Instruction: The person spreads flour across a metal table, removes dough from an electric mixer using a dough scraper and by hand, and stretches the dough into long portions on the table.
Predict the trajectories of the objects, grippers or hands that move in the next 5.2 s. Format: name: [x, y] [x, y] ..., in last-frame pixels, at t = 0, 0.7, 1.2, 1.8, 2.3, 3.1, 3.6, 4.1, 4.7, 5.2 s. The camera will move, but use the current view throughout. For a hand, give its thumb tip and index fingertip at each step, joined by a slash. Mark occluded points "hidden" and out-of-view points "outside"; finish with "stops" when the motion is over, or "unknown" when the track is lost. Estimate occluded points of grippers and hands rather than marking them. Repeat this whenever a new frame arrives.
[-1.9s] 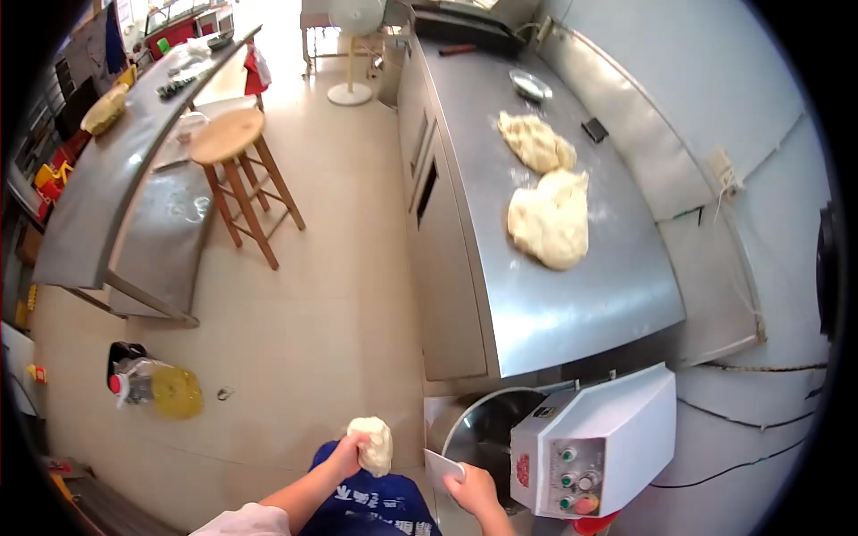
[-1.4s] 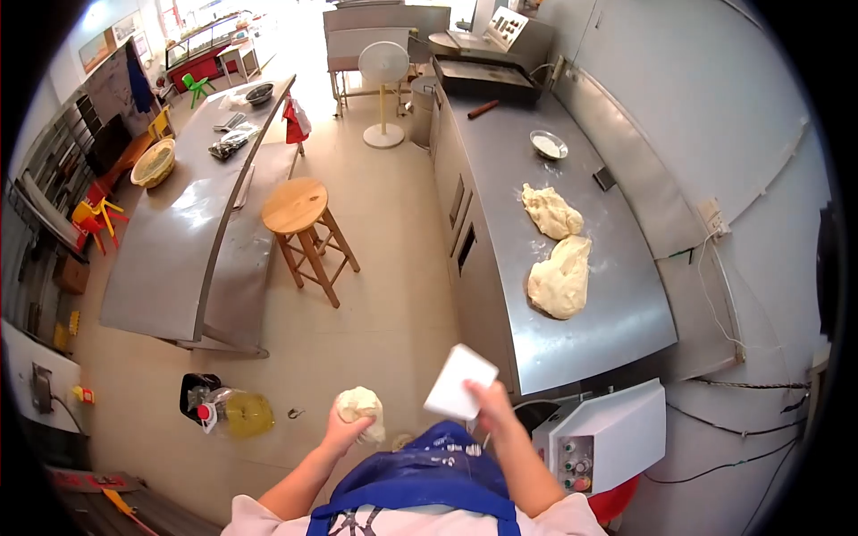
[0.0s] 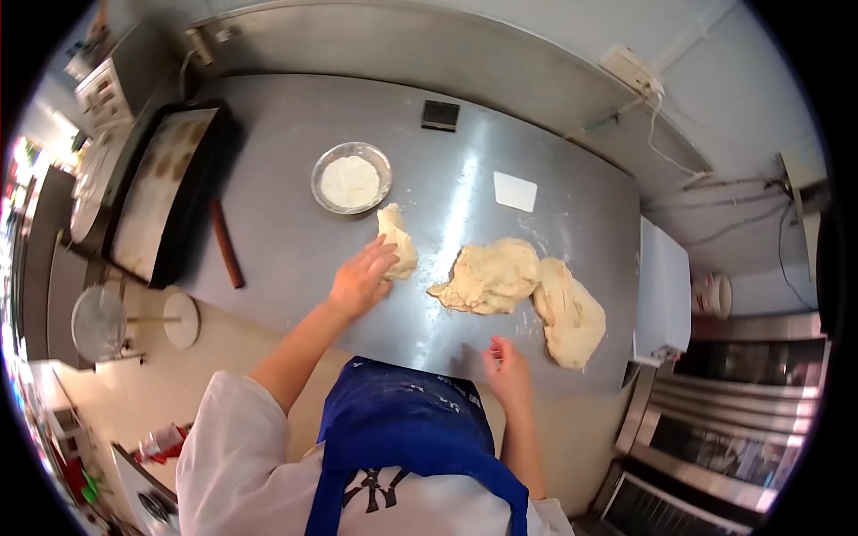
small piece of dough: [395, 243] [376, 231] [362, 226] [372, 240] stops
metal bowl of flour: [351, 178] [351, 178] [344, 183] [332, 137] stops
small black stand: [440, 115] [438, 115] [282, 125] stops
left hand: [388, 284]/[394, 266] [388, 278]/[391, 242] [361, 255]/[364, 240] [346, 202]/[354, 206] [355, 265]/[366, 274] [391, 306]/[389, 304] [348, 292]/[347, 298] [308, 285]/[315, 281] [282, 282]/[292, 286] [452, 314]/[457, 319]
right hand: [487, 355]/[494, 344] [444, 109]/[460, 95] [314, 145]/[317, 141] [369, 198]/[369, 198] [452, 246]/[452, 250] [529, 281]/[526, 279] [543, 280]/[540, 279] [341, 153]/[344, 153] [452, 196]/[451, 199] [591, 271]/[590, 273]

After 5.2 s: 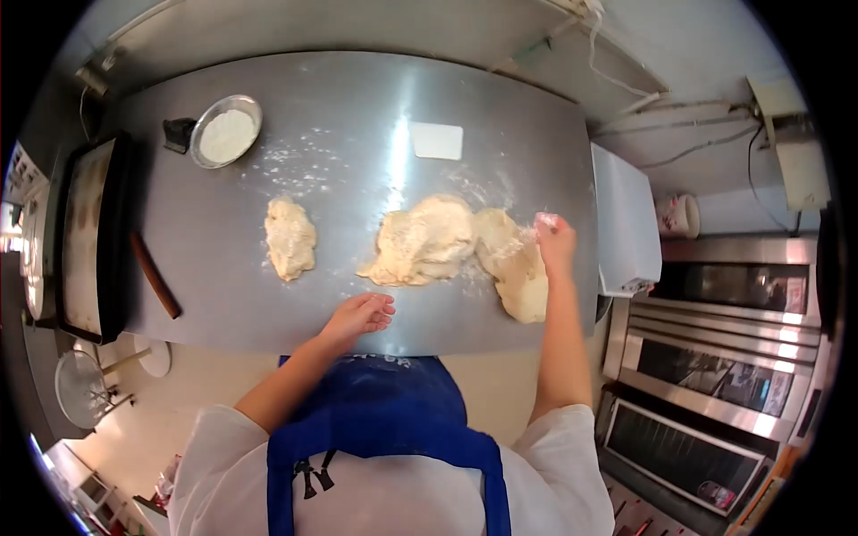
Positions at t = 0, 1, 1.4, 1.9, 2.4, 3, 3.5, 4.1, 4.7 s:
white plastic dough scraper: [437, 141] [437, 141] [437, 141] [437, 141] [437, 141] [373, 169] [295, 207] [291, 197] [281, 221]
small piece of dough: [290, 239] [290, 239] [290, 239] [290, 239] [290, 239] [287, 231] [283, 237] [290, 235] [276, 250]
left hand: [381, 299]/[390, 302] [434, 283]/[447, 288] [499, 290]/[501, 297] [354, 305]/[348, 307] [285, 258]/[279, 238] [293, 264]/[289, 233] [265, 286]/[266, 266] [275, 244]/[255, 218] [239, 245]/[224, 227]
right hand: [536, 220]/[536, 221] [578, 258]/[574, 258] [568, 287]/[566, 284] [435, 224]/[438, 207] [420, 176]/[419, 154] [364, 159]/[370, 161] [278, 198]/[290, 193] [275, 194]/[282, 189] [264, 222]/[273, 214]

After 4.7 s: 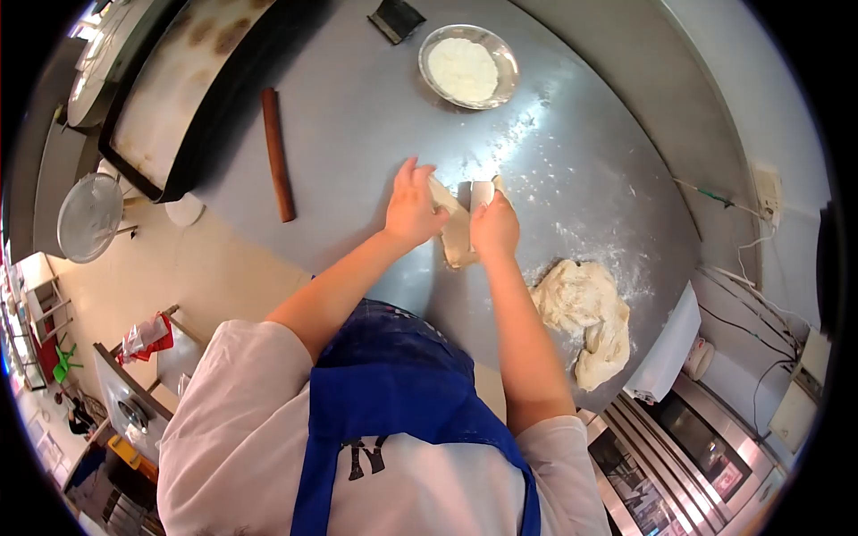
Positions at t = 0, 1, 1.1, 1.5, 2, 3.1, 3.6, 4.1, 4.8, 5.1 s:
white plastic dough scraper: [481, 204] [491, 234] [540, 221] [570, 111] stops
small piece of dough: [457, 225] [445, 208] [438, 202] [428, 234] [428, 172] [467, 217] [474, 184] [475, 225] [653, 207] [653, 207]
left hand: [439, 207]/[427, 174] [470, 219]/[452, 193] [457, 205]/[439, 184] [418, 292]/[419, 244] [402, 190]/[395, 166] [478, 212]/[486, 175] [444, 158]/[435, 118] [421, 211]/[425, 186] [625, 181]/[635, 157] [567, 140]/[559, 97]
right hand: [481, 204]/[490, 200] [513, 234]/[512, 227] [559, 222]/[558, 218] [443, 227]/[444, 201] [478, 196]/[490, 177] [497, 202]/[510, 179] [526, 160]/[554, 138] [545, 252]/[549, 235] [662, 264]/[675, 252] [651, 276]/[663, 262]

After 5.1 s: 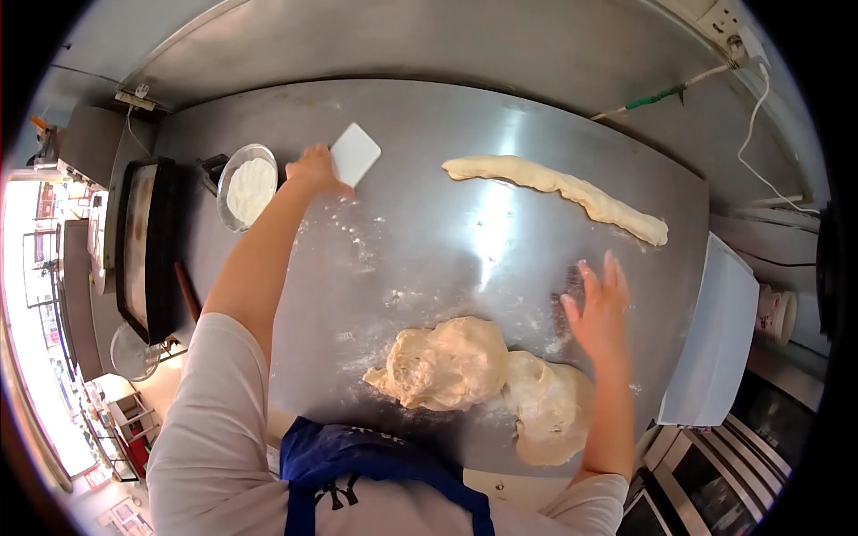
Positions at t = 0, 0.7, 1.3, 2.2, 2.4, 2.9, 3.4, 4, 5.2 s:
white plastic dough scraper: [353, 155] [379, 419] [468, 424] [500, 314] [505, 305] [470, 347] [445, 343] [412, 338] [360, 382]
thick strip of dough: hidden hidden hidden [422, 360] [425, 355] [413, 348] [399, 332] [382, 334] [325, 326]
left hand: [350, 191]/[326, 151] [357, 437]/[373, 423] [367, 414]/[371, 384] [458, 335]/[451, 301] [459, 334]/[448, 290] [438, 318]/[447, 298] [412, 277]/[417, 255] [379, 337]/[399, 323] [338, 389]/[315, 355]
right hand: [572, 298]/[587, 266] [374, 424]/[381, 410] [468, 438]/[486, 421] [498, 314]/[513, 307] [504, 303]/[512, 295] [471, 341]/[478, 329] [434, 306]/[446, 296] [402, 346]/[412, 334] [356, 382]/[368, 368]

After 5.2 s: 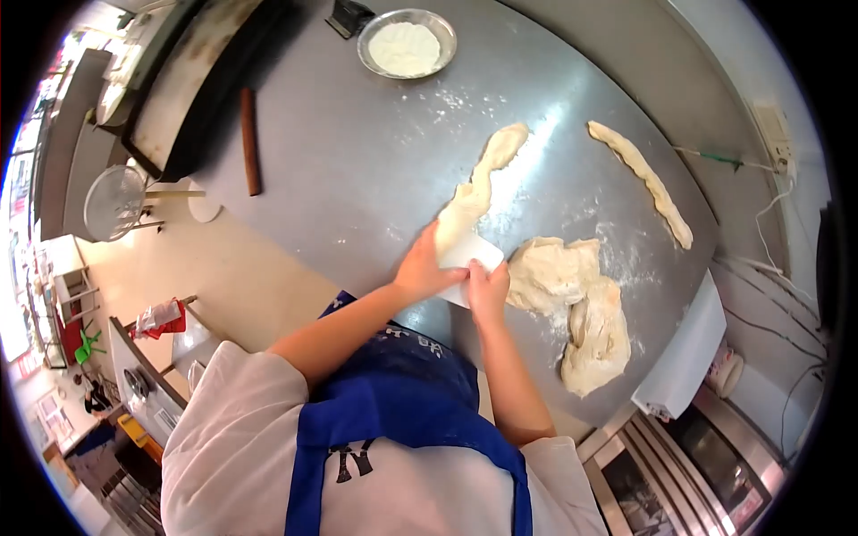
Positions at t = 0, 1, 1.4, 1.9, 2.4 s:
white plastic dough scraper: [471, 265] [587, 147] stops
thick strip of dough: [473, 196] [418, 132] [406, 127] [387, 136] [418, 146]
left hand: [461, 263]/[438, 224] [391, 172]/[397, 131] [393, 146]/[385, 107] [325, 142]/[324, 125] [422, 152]/[421, 123]
right hand: [475, 262]/[484, 253] [469, 137]/[482, 112] [391, 63]/[393, 59] [406, 113]/[407, 110] [493, 111]/[498, 102]

